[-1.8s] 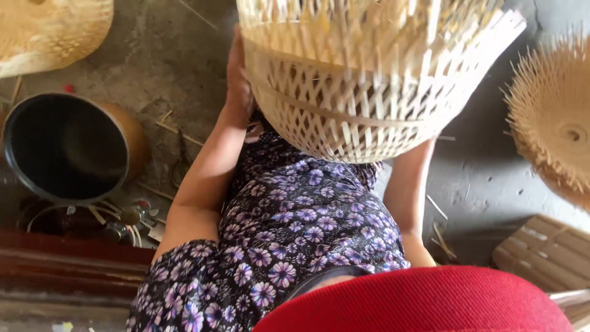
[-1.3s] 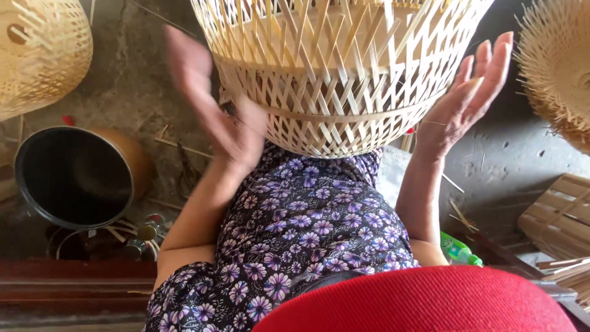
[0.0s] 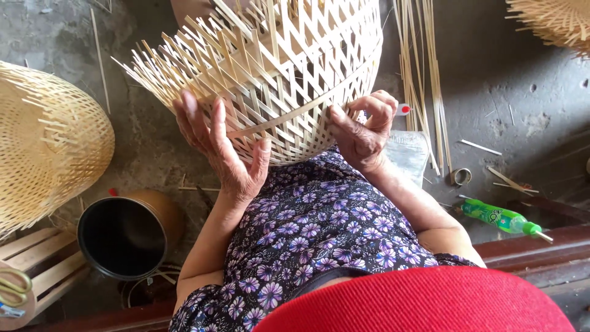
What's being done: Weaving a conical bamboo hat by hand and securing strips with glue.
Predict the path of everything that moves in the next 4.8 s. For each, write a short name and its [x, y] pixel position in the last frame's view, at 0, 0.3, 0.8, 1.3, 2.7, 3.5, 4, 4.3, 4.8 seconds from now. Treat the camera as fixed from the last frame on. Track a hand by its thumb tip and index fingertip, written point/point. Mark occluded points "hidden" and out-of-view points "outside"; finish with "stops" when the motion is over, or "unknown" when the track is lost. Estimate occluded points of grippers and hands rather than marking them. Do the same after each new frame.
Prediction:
dome-shaped woven bamboo shell: [281, 78] [278, 83] [273, 45] outside [294, 7] [302, 11] [294, 30] [289, 40] [289, 41]
ribbed wooden hat mold: hidden hidden [297, 105] [318, 30] outside outside outside outside outside
thin bamboo hoop: [300, 111] [290, 128] outside hidden [238, 70] [250, 65] [247, 67] [246, 68] [237, 74]
short bamboo locking stick: hidden hidden [296, 155] [318, 75] [352, 5] outside hidden hidden hidden
left hand: [263, 139]/[214, 104] [174, 124]/[155, 94] [121, 65]/[144, 30] outside [207, 40]/[201, 30] [208, 32]/[199, 24] [289, 90]/[287, 99] [280, 93]/[274, 98] [296, 85]/[289, 90]
right hand: [328, 120]/[331, 113] [410, 57]/[416, 24] [380, 12]/outside outside outside outside unknown

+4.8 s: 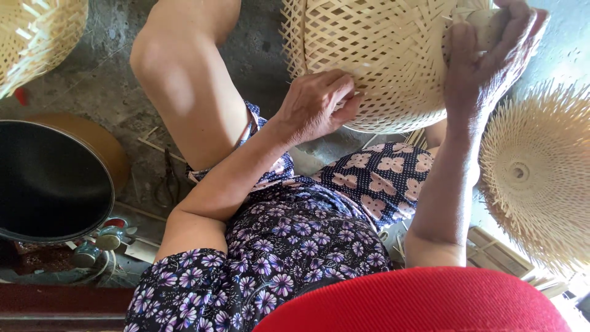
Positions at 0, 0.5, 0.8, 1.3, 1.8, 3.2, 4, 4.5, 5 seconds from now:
dome-shaped woven bamboo shell: [383, 55] [379, 61] [382, 58] [387, 48] [409, 42] [398, 49] [401, 56] [402, 45] [403, 52]
ribbed wooden hat mold: [447, 37] [441, 41] [443, 38] [443, 34] [457, 42] [452, 49] [450, 55] [450, 53] [455, 62]
thin bamboo hoop: [304, 41] [303, 46] [308, 43] [308, 45] [325, 107] [311, 27] [310, 35] [306, 32] [319, 21]
left hand: [357, 94]/[349, 93] [351, 93]/[347, 94] [333, 94]/[330, 83] [346, 115]/[336, 83] [339, 28]/[343, 12] [351, 88]/[340, 82] [357, 92]/[349, 90] [304, 39]/[300, 46] [334, 65]/[327, 63]
right hand: [466, 27]/[501, 6] [462, 32]/[505, 4] [464, 24]/[502, 1] [467, 31]/[495, 8] [478, 51]/[505, 25] [472, 46]/[499, 27] [465, 46]/[496, 29] [462, 57]/[491, 44] [456, 79]/[495, 52]

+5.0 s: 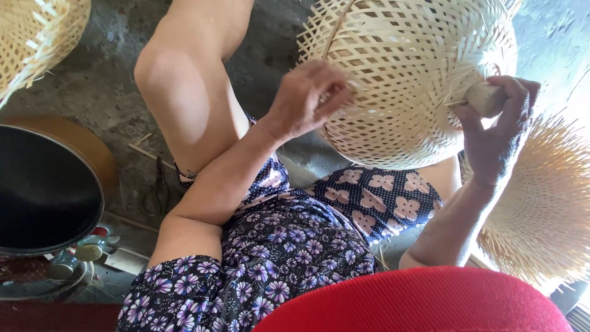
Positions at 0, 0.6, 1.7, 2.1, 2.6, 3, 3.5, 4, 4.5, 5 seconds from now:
dome-shaped woven bamboo shell: [410, 78] [411, 83] [396, 92] [401, 100] [394, 93] [371, 80] [371, 87] [371, 87] [371, 87] [356, 83]
ribbed wooden hat mold: [456, 92] [453, 99] [414, 90] [421, 97] [419, 85] stops
thin bamboo hoop: [332, 41] [334, 44] hidden hidden [401, 167] [371, 96] [438, 85] [447, 103] [466, 101] [466, 101]
short bamboo locking stick: hidden hidden [500, 88] [507, 105] [460, 182] [441, 180] [419, 178] [398, 176] stops
left hand: [346, 84]/[340, 81] [360, 97]/[353, 90] [428, 107]/[450, 67] [425, 106]/[438, 76] [376, 48]/[373, 28] unknown
right hand: [455, 107]/[490, 87] [468, 111]/[486, 93] [464, 86]/[446, 85] [464, 93]/[447, 97] [461, 143]/[453, 140] [415, 127]/[402, 126] [410, 132]/[397, 133] [410, 147]/[405, 147] [373, 132]/[367, 129] [370, 128]/[358, 122]

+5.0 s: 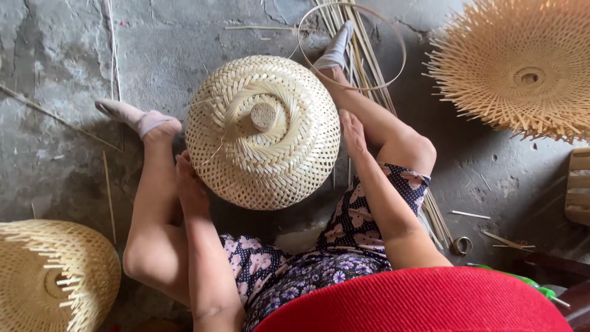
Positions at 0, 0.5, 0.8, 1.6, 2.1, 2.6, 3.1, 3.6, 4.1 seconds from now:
dome-shaped woven bamboo shell: [263, 132] [262, 136] [260, 130] outside [172, 43] [78, 248] [79, 268] stops
flared woven bamboo hat blank: [521, 72] [521, 72] [521, 72] [521, 72] [521, 72] [521, 72] [521, 72] [521, 72] [573, 88]
left hand: [176, 157]/[199, 148] [175, 153]/[199, 137] [175, 152]/[192, 133] outside [45, 184]/[50, 129] outside outside [108, 275]/[87, 274] unknown
right hand: [341, 113]/[334, 115] [339, 98]/[319, 100] [342, 95]/[323, 101] outside outside [77, 143]/[67, 144] [117, 159]/[117, 153] [219, 73]/[212, 67] [511, 96]/[515, 90]

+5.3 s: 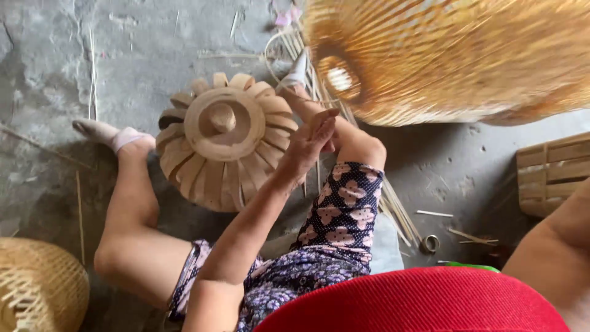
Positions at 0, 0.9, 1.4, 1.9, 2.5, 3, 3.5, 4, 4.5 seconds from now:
flared woven bamboo hat blank: hidden [237, 109] [141, 212] [145, 192] [136, 216] [142, 232] [193, 202] [201, 186] [198, 163]

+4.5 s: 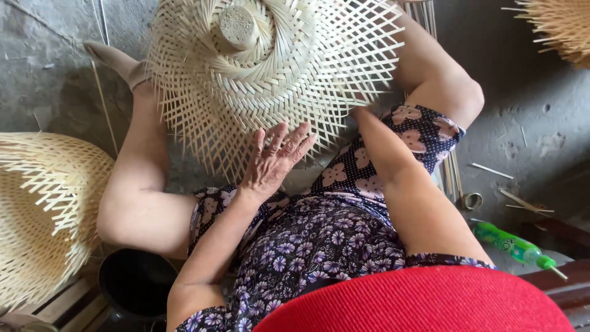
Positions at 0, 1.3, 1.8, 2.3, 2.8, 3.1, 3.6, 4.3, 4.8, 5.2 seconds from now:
short bamboo locking stick: hidden hidden [583, 83] [396, 53] [315, 81] [305, 79] [306, 81] outside [313, 7] [279, 0]
flared woven bamboo hat blank: [263, 65] [271, 66] [266, 62] [245, 84] [249, 86] stops
left hand: [272, 146]/[314, 136] [271, 148]/[317, 137] [278, 155]/[315, 138] [268, 69]/[183, 26] [276, 79]/[201, 34] [277, 81]/[204, 37] [280, 85]/[208, 41] [277, 88]/[204, 41] [277, 91]/[203, 45] [275, 93]/[201, 47]
right hand: [339, 103]/[335, 95] [382, 81]/[374, 64] [577, 67]/[562, 51] [356, 55]/[353, 60] [338, 89]/[343, 84] [334, 93]/[337, 87] [340, 92]/[344, 92] outside outside outside

